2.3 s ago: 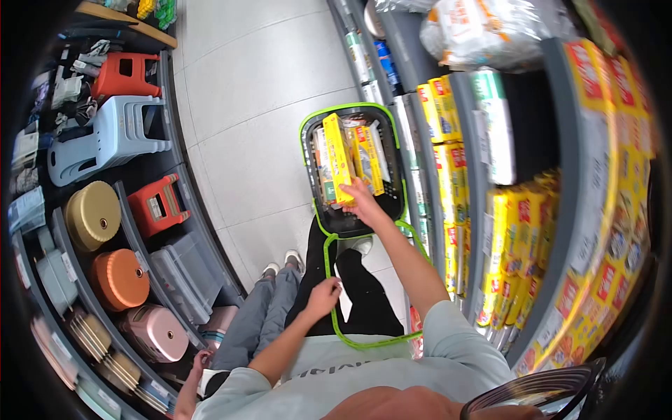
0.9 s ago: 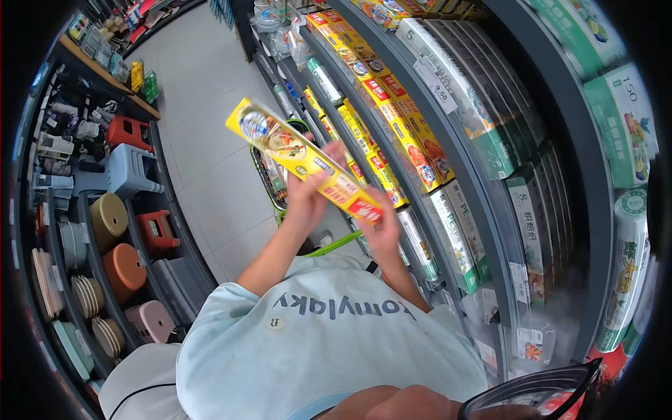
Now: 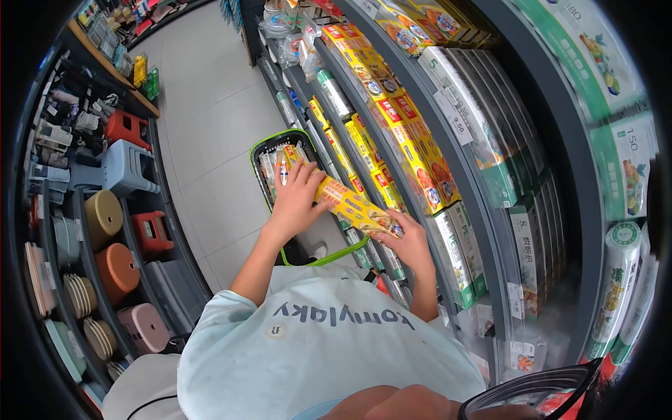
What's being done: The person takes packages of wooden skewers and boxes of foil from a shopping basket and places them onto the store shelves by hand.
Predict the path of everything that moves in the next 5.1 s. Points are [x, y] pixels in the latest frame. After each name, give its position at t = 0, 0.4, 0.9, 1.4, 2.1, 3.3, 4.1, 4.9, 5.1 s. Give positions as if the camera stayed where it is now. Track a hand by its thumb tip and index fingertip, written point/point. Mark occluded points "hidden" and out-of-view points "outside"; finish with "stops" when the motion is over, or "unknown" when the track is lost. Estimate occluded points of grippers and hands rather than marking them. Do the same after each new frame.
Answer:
long yellow wrap box: [341, 197] [346, 168] [359, 154] [356, 59] [352, 48] [353, 54] stops
left hand: [331, 204]/[325, 180] [369, 282]/[373, 296] [351, 318]/[330, 328] [308, 251]/[310, 242] [304, 267]/[300, 265] [307, 270]/[302, 267] [308, 268]/[303, 266] [303, 265]/[303, 264] [296, 254]/[298, 253]
right hand: [379, 236]/[389, 214] [381, 214]/[388, 197] [385, 200]/[394, 181] [372, 85]/[383, 74] [367, 72]/[374, 60] [369, 75]/[372, 63] [332, 159]/[339, 134] [344, 250]/[345, 250] [339, 239]/[341, 240]

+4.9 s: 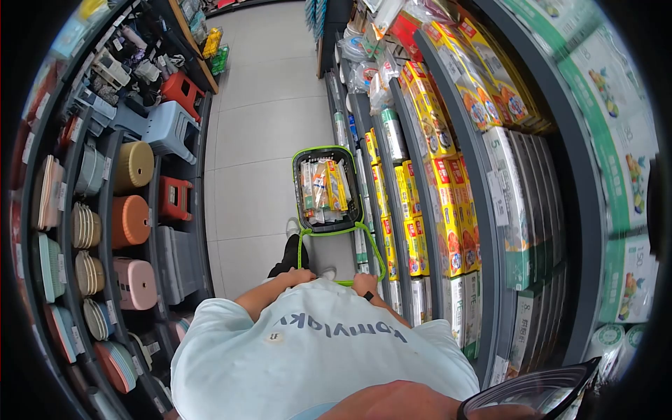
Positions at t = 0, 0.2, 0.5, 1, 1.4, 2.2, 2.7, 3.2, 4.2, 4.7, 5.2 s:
black and green shopping basket: [327, 190] [324, 182] [320, 167] [311, 147] [311, 131] [316, 92] [312, 80] [303, 54] [306, 53] [305, 52] [306, 63]
left hand: [314, 284]/[314, 283] [311, 272]/[313, 272] [304, 246]/[307, 248] [287, 209]/[288, 208] [283, 190]/[283, 186] [303, 136]/[296, 134] [299, 108]/[292, 111] [279, 60]/[271, 65] [284, 55]/[285, 54] [281, 53]/[282, 52] [286, 52]/[292, 55]
right hand: [356, 283]/[357, 283] [355, 272]/[356, 273] [349, 244]/[351, 246] [336, 212]/[338, 211] [332, 196]/[335, 194] [338, 140]/[340, 139] [333, 116]/[335, 119] [305, 79]/[306, 82] [305, 54]/[305, 56] [300, 53]/[301, 52] [317, 64]/[319, 68]

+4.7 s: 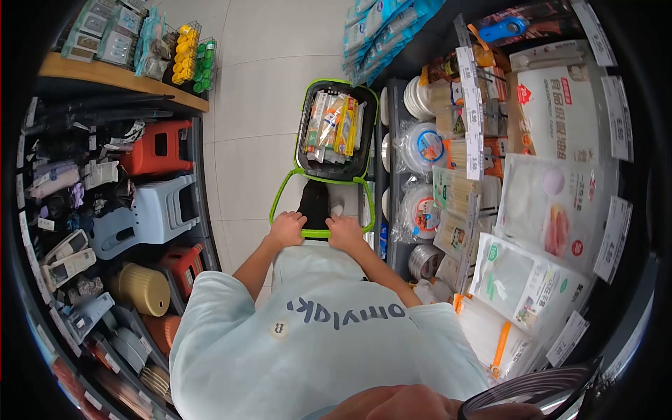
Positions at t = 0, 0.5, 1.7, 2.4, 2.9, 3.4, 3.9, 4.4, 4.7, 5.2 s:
black and green shopping basket: [336, 130] [332, 119] [328, 113] stops
yellow wrap box with red logo: [345, 126] [345, 126] [342, 121] [327, 122] [330, 117] [342, 118] [342, 122] [342, 122] hidden hidden
pack of wooden skewers with orange label: [330, 122] [330, 122] [330, 122] [330, 122] [330, 122] [330, 122] [329, 114] [326, 117] [332, 107] [329, 141]
left hand: [300, 232]/[301, 225] [308, 227]/[318, 224] [309, 210]/[318, 203] [315, 208]/[324, 203] [325, 202]/[337, 198] [322, 208]/[334, 206] [316, 207]/[326, 205] [311, 211]/[321, 209] [297, 207]/[308, 201] [300, 188]/[289, 182]
right hand: [333, 235]/[333, 225] [354, 178]/[356, 183] [337, 126]/[341, 120] [321, 125]/[323, 122] [327, 118]/[327, 113] [339, 119]/[343, 112] [326, 116]/[328, 115] [330, 110]/[334, 112] [330, 112]/[333, 113] [344, 150]/[339, 150]

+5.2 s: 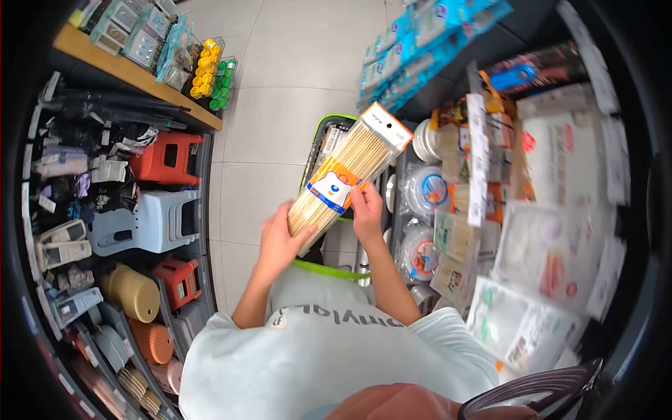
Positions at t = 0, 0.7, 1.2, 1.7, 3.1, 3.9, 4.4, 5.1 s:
pack of wooden skewers with orange label: [340, 180] [374, 288] [370, 267] [383, 277] [382, 269] [382, 261] [384, 258] [379, 245]
left hand: [307, 222]/[297, 215] [344, 299]/[351, 294] [345, 292]/[350, 285] [354, 300]/[359, 291] [364, 308]/[371, 281] [366, 305]/[372, 281] [368, 304]/[374, 281] [366, 298]/[370, 276]
right hand: [354, 190]/[348, 189] [348, 313]/[339, 289] [348, 299]/[342, 279] [368, 287]/[355, 277] [361, 294]/[353, 273] [365, 291]/[356, 274] [364, 291]/[356, 275] [365, 285]/[355, 271]

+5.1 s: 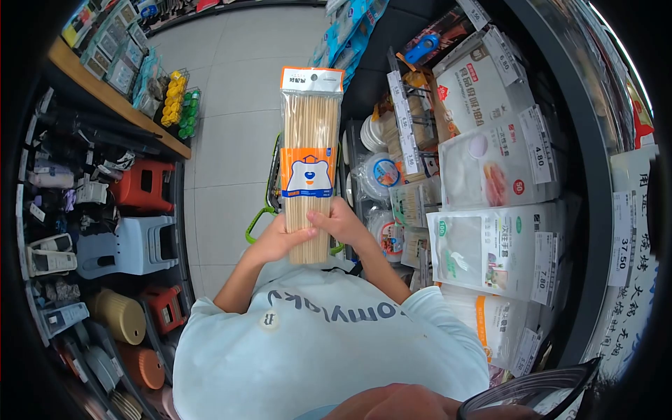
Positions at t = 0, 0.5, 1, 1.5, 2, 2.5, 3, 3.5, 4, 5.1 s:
black and green shopping basket: [276, 174] [276, 174] [276, 174] [276, 174] [276, 174] [276, 174] [276, 174] [276, 174] [276, 174] [297, 253]
pack of wooden skewers with orange label: [309, 168] [311, 171] [315, 171] [333, 178] [349, 158] [378, 125] [382, 111] [388, 112] [394, 126] [394, 126]
left hand: [314, 232]/[316, 217] [313, 235]/[317, 217] [317, 233]/[322, 219] [316, 223]/[315, 219] [306, 210]/[297, 196] [288, 228]/[281, 222] [284, 217]/[280, 213] [282, 213]/[278, 211] [279, 221]/[273, 223] [293, 319]/[292, 310]
right hand: [309, 215]/[301, 210] [308, 218]/[301, 209] [311, 214]/[303, 207] [355, 134]/[344, 129] [385, 116]/[378, 112] [398, 110]/[401, 109] [407, 91]/[411, 92] [411, 99]/[413, 102] [326, 168]/[336, 169] [323, 308]/[332, 308]

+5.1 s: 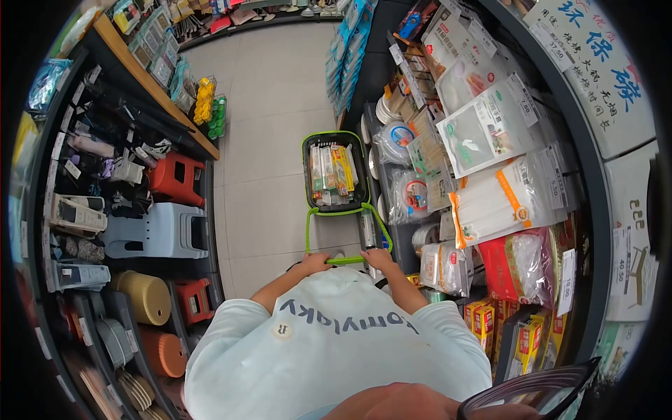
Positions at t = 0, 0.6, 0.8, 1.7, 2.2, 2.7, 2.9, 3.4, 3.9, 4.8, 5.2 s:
black and green shopping basket: [336, 172] [316, 197] [313, 204] [334, 252] [347, 286] [342, 299] [340, 307] [345, 335] [360, 359] [366, 360] [363, 351]
left hand: [331, 267]/[328, 260] [267, 293]/[265, 287] [263, 297]/[264, 291] [334, 366]/[333, 360] [348, 389]/[347, 385] [332, 399]/[331, 393] [323, 408]/[322, 401] outside/[332, 418] outside stops
right hand: [360, 253]/[368, 258] [297, 302]/[305, 299] [294, 306]/[304, 303] [370, 350]/[376, 348] [388, 366]/[394, 364] [367, 389]/[373, 387] [355, 407]/[360, 404] outside/[368, 419] outside outside outside/[384, 417]

